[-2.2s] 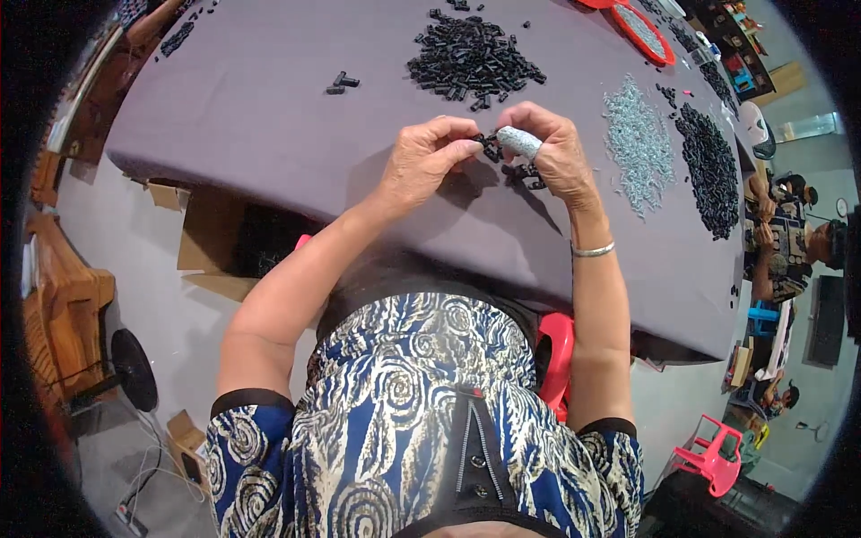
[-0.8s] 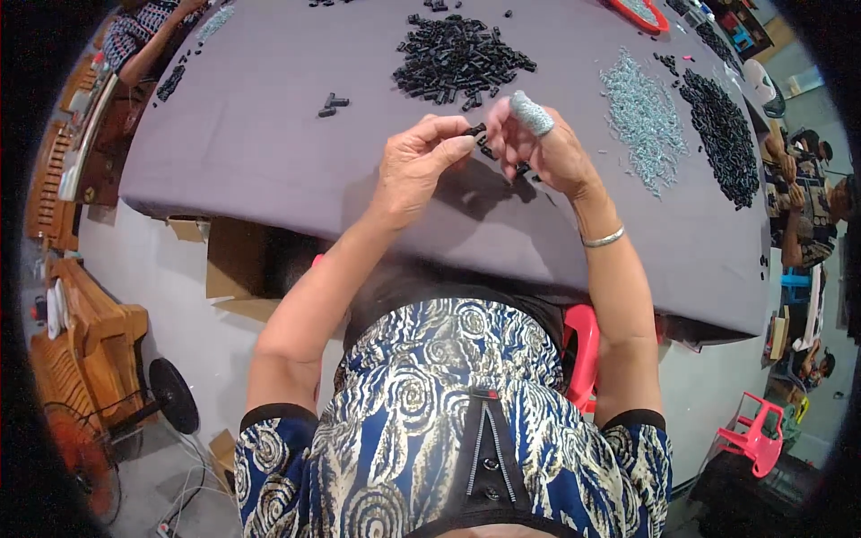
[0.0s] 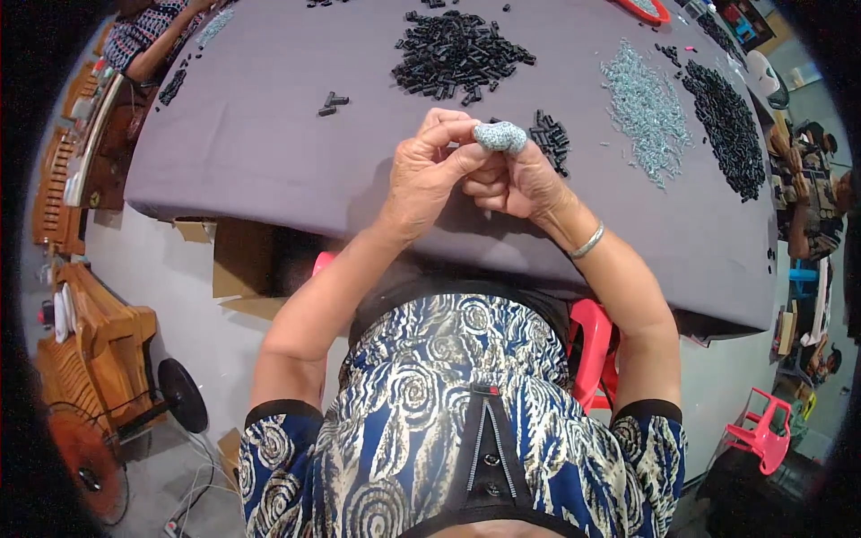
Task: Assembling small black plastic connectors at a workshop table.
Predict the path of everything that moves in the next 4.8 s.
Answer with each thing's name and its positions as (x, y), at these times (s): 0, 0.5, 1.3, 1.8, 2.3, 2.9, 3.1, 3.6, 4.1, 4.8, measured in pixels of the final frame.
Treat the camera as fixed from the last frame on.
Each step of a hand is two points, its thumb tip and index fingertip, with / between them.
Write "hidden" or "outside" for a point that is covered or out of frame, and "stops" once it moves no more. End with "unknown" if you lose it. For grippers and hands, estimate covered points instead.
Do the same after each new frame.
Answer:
black plastic connector: (482, 140) (443, 108) (365, 107) (328, 110) stops
black plastic connector: hidden hidden hidden (492, 118) (463, 118) (445, 116) (464, 129) (480, 148) (474, 139) (472, 136)
left hand: (482, 151)/(488, 133) (441, 118)/(440, 111) (364, 105)/(363, 90) (452, 142)/(455, 129) (463, 135)/(463, 113) (436, 115)/(441, 107) (460, 131)/(469, 127) (478, 157)/(481, 145) (471, 146)/(475, 135) (469, 145)/(473, 134)
right hand: (492, 127)/(471, 153) (505, 92)/(499, 142) (520, 120)/(515, 109) (508, 123)/(505, 113) (466, 133)/(478, 116) (527, 108)/(527, 95) (609, 132)/(609, 124) (598, 137)/(603, 134) (484, 132)/(484, 132) (482, 138)/(479, 131)

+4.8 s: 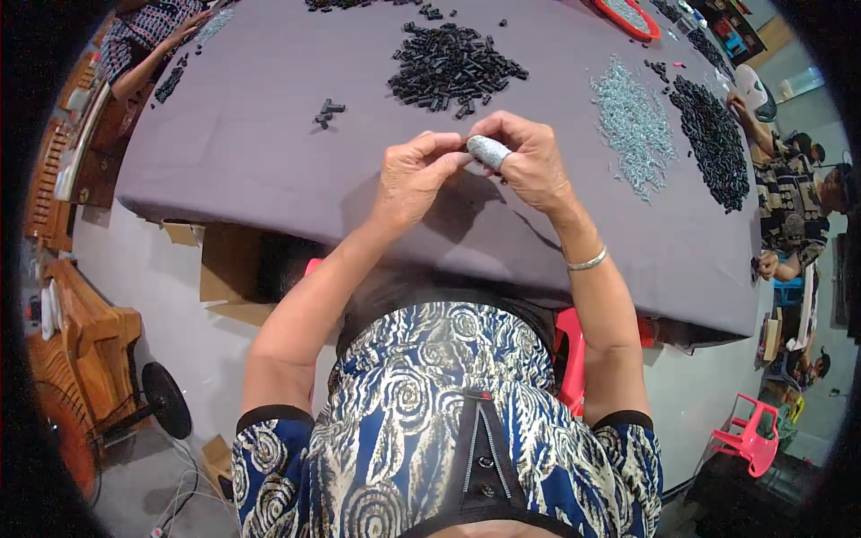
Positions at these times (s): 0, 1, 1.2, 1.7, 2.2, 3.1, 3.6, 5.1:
black plastic connector: (465, 148) (427, 120) (430, 121) (429, 122) (431, 122) (430, 126) (431, 120) (416, 115)
left hand: (462, 156)/(466, 145) (426, 127)/(426, 116) (431, 127)/(431, 116) (430, 128)/(430, 121) (431, 131)/(433, 122) (432, 133)/(432, 124) (432, 127)/(433, 119) (418, 119)/(420, 114)
right hand: (475, 150)/(472, 143) (552, 107)/(546, 99) (505, 135)/(499, 123) (540, 105)/(534, 97) (524, 132)/(516, 122) (577, 102)/(568, 104) (549, 118)/(544, 118) (523, 130)/(523, 124)

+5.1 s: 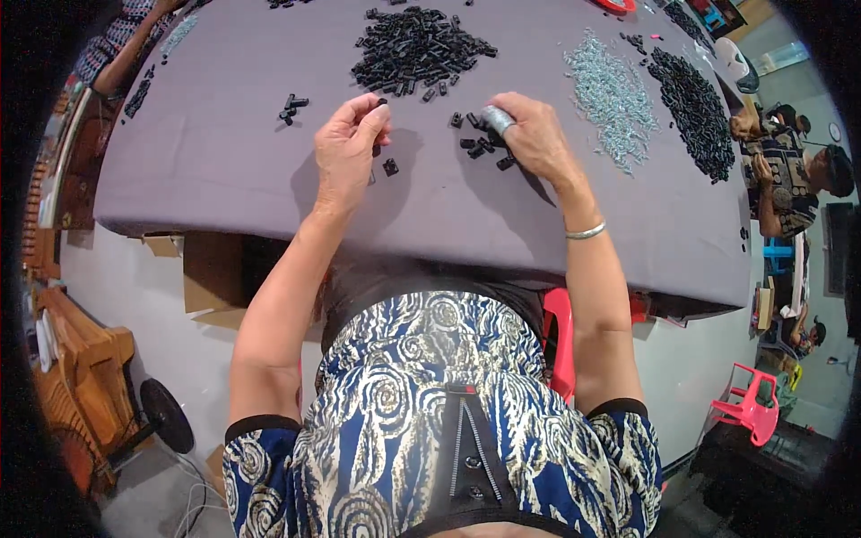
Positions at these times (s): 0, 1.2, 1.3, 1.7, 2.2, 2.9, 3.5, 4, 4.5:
black plastic connector: (381, 102) (382, 102) (381, 102) (381, 103) (381, 102) (384, 104) (386, 103) (389, 103) (406, 110)
small black plastic insert: hidden hidden hidden hidden hidden hidden hidden (457, 74) (440, 100)
left hand: (382, 106)/(385, 100) (382, 107)/(384, 99) (381, 107)/(382, 101) (381, 108)/(383, 100) (382, 107)/(383, 99) (385, 111)/(384, 100) (389, 108)/(388, 99) (391, 109)/(392, 102) (406, 118)/(406, 109)
right hand: (494, 108)/(494, 103) (562, 85)/(559, 75) (564, 85)/(559, 76) (510, 117)/(506, 108) (544, 103)/(545, 96) (503, 101)/(501, 86) (478, 139)/(478, 124) (472, 77)/(463, 67) (447, 101)/(449, 99)

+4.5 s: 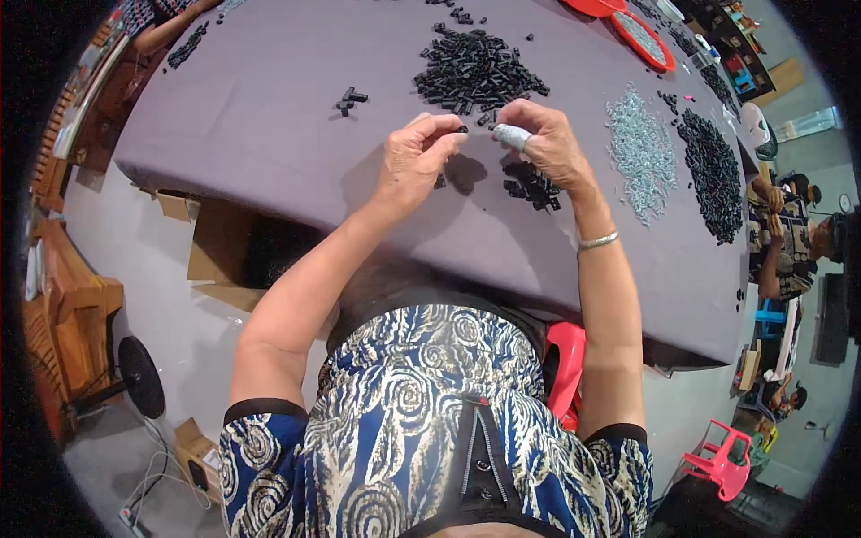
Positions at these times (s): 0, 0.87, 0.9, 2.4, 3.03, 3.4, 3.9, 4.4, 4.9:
black plastic connector: (461, 129) (472, 141) (471, 141) (470, 140) (468, 143) (481, 139) (495, 149) (487, 125) (367, 92)
small black plastic insert: (492, 126) (479, 138) (479, 139) (476, 137) hidden hidden hidden hidden hidden
left hand: (460, 137)/(461, 129) (466, 148)/(467, 137) (465, 148)/(467, 137) (458, 147)/(465, 135) (460, 149)/(472, 135) (469, 151)/(478, 142) (491, 163)/(497, 140) (479, 133)/(486, 119) (363, 98)/(362, 90)
right hand: (499, 130)/(501, 128) (483, 138)/(483, 136) (483, 139)/(483, 136) (492, 130)/(488, 139) (484, 144)/(477, 140) (501, 127)/(497, 145) (502, 133)/(492, 165) (501, 105)/(489, 149) (481, 131)/(494, 143)

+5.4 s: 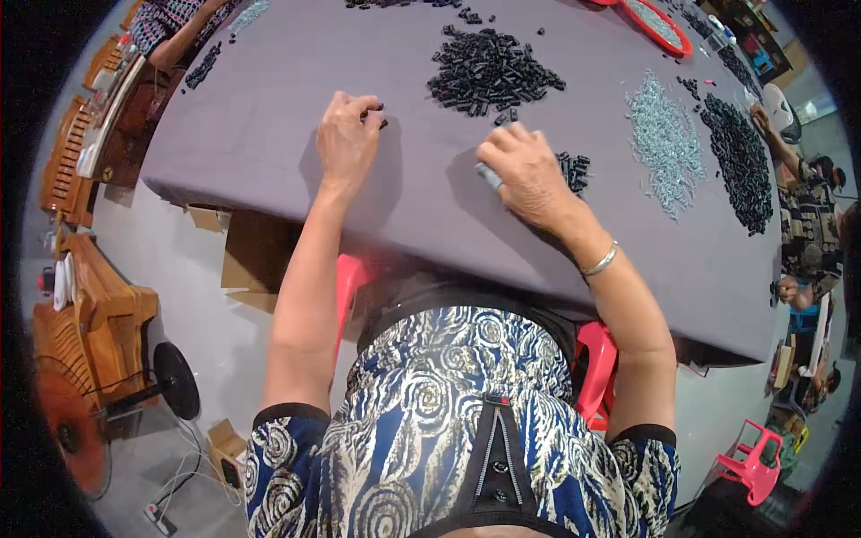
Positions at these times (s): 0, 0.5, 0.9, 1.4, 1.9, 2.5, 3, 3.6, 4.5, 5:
black plastic connector: (377, 106) (377, 116) (377, 125) stops
black plastic connector: hidden hidden (475, 137) (482, 173) (482, 173) (482, 173) (482, 173) (482, 173) (486, 149) (492, 138)
left hand: (376, 112)/(376, 106) (408, 115)/(407, 108) (445, 142)/(448, 127) (450, 146)/(454, 134) (423, 123)/(427, 115) (428, 127)/(437, 122) (430, 128)/(434, 120) (452, 139)/(454, 130) (476, 159)/(479, 148) (478, 149)/(485, 143)
right hand: (493, 169)/(490, 160) (466, 107)/(466, 94) (503, 138)/(485, 127) (549, 130)/(543, 119) (544, 134)/(532, 120) (551, 129)/(535, 104) (527, 130)/(521, 116) (523, 144)/(516, 132) (632, 107)/(631, 93) (652, 178)/(655, 176)

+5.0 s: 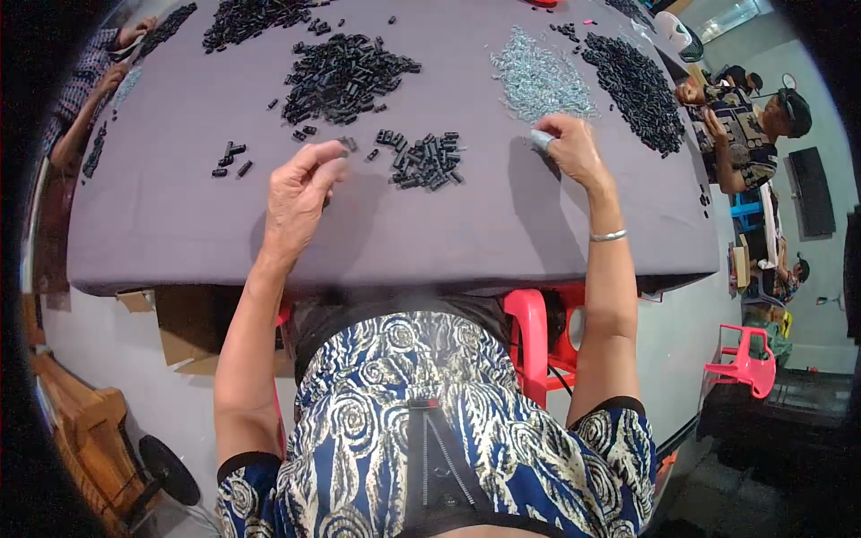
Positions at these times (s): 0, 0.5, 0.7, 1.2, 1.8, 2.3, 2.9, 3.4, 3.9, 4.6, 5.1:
black plastic connector: (344, 148) (352, 160) (355, 161) (355, 162) (354, 171) (311, 147) (314, 148) (317, 149) stops
left hand: (339, 162)/(346, 153) (355, 166)/(360, 155) (357, 168)/(359, 159) (358, 171)/(360, 155) (362, 176)/(363, 164) (318, 153)/(317, 144) unknown
right hand: (536, 131)/(541, 128) (509, 128)/(510, 132) (423, 130)/(429, 130) (369, 144)/(373, 142) (368, 158)/(371, 157) (405, 114)/(396, 112) (364, 141)/(363, 132) (367, 128)/(364, 120) (359, 126)/(355, 127) (357, 132)/(354, 124) (355, 133)/(354, 127)

